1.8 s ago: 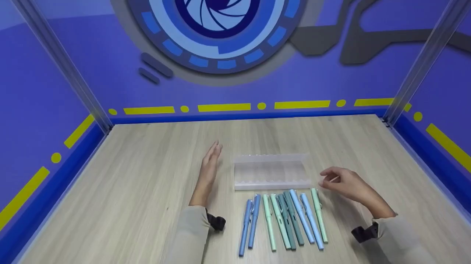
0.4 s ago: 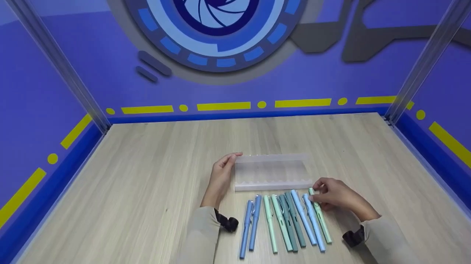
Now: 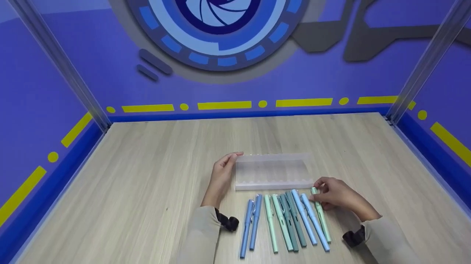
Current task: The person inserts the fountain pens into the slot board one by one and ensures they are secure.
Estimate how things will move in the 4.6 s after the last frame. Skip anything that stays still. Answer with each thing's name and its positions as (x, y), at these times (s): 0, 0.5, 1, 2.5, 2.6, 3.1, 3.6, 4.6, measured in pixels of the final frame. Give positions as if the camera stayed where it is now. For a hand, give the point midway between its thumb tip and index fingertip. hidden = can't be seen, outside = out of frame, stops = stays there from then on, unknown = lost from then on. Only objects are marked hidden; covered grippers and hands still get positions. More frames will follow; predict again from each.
mint green fountain pen: (321, 215) (321, 214) (325, 207) (316, 165) (316, 162) (312, 155) (308, 155) (306, 158)
right hand: (313, 196) (313, 194) (316, 185) (318, 147) (318, 145) (316, 139) (311, 141) (308, 145)

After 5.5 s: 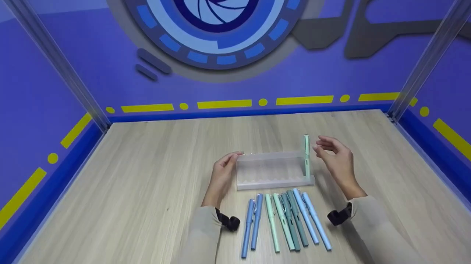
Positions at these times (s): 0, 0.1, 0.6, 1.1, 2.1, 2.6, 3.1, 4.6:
right hand: (318, 145) (319, 146) (303, 166) (286, 191) (279, 202) (276, 203) stops

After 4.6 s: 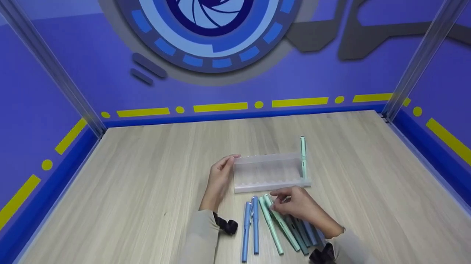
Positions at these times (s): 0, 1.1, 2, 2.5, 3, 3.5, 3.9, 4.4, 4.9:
mint green fountain pen: (281, 221) (289, 202) (302, 173) (302, 158) (299, 157) (298, 161) stops
right hand: (273, 203) (285, 181) (300, 154) (304, 143) (301, 142) (298, 148) stops

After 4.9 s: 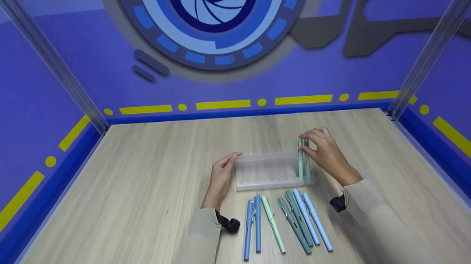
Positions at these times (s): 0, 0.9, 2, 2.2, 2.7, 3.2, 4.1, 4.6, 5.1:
right hand: (301, 146) (299, 144) (280, 175) (276, 184) (271, 196) (268, 200) (262, 208) (265, 209) (266, 206)

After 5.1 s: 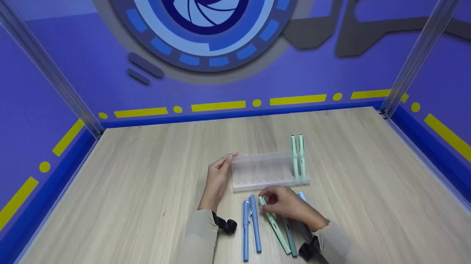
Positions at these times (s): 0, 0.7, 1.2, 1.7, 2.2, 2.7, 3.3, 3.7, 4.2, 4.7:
mint green fountain pen: (275, 224) (276, 219) (276, 211) (279, 196) (282, 179) (288, 164) stops
right hand: (262, 206) (263, 199) (267, 191) (273, 176) (280, 159) (288, 147) (290, 145) (289, 147) stops

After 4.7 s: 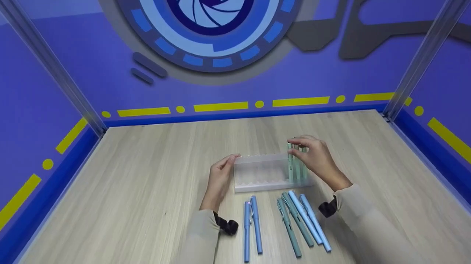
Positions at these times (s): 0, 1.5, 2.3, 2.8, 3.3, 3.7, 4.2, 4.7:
right hand: (290, 149) (289, 145) (293, 142) (300, 152) (300, 178) (301, 192) (302, 199) (301, 202)

